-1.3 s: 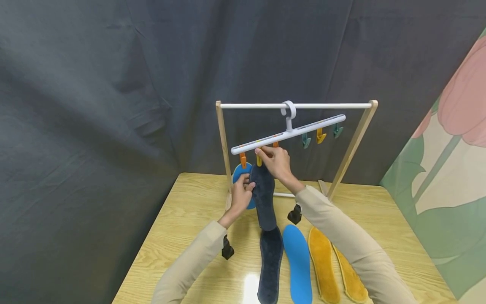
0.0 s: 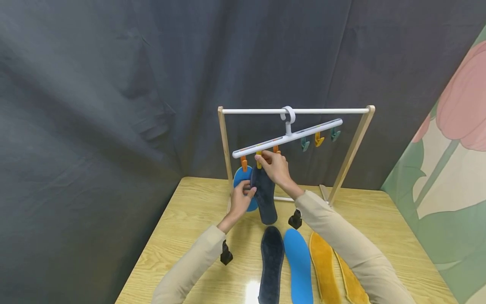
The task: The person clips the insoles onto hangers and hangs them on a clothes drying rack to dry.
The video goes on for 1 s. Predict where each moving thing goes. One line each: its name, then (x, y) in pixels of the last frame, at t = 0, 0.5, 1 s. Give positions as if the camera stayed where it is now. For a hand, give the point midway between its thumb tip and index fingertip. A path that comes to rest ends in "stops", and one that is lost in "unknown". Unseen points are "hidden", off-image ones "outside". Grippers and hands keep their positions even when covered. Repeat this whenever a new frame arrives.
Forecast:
left hand: (259, 184) (259, 188) (261, 194)

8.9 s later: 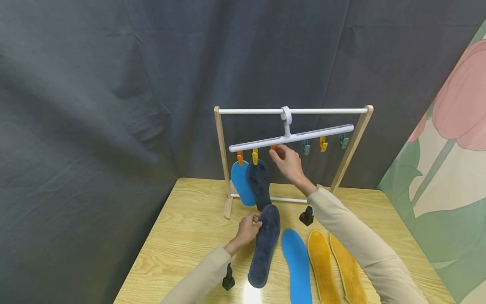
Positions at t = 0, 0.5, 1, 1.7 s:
dark navy insole: (264, 246) (266, 238) (268, 229) (271, 218)
left hand: (267, 219) (267, 213) (267, 207) (268, 198)

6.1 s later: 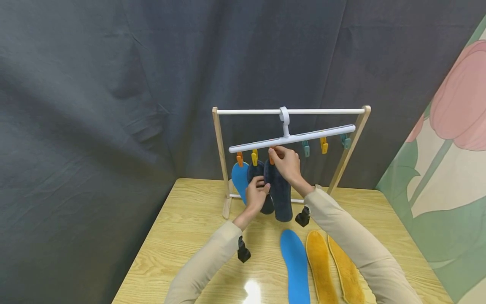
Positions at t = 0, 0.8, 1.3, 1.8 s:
dark navy insole: (281, 192) (281, 186) (276, 183) (275, 182)
left hand: (273, 180) (272, 193) (273, 201) (275, 205)

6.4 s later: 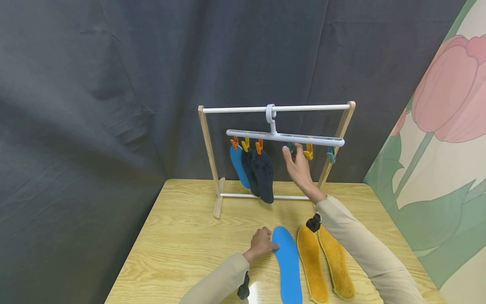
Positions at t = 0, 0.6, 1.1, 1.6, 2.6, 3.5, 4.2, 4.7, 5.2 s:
blue insole: (289, 265) (289, 265) (288, 265) (287, 265) (282, 258) (279, 240) (278, 224) (278, 214) (280, 206)
left hand: (281, 240) (282, 241) (280, 245) (281, 244) (276, 233) (278, 215) (278, 202) (277, 194) (277, 187)

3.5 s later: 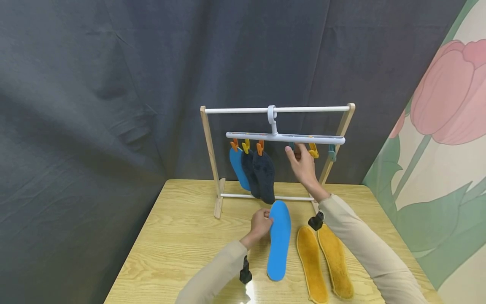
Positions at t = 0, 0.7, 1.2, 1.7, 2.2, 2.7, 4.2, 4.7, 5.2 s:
blue insole: (279, 240) (278, 223) (278, 214) (280, 206) (280, 201) (282, 197) (285, 191) stops
left hand: (278, 215) (278, 203) (277, 194) (277, 187) (278, 182) (279, 179) stops

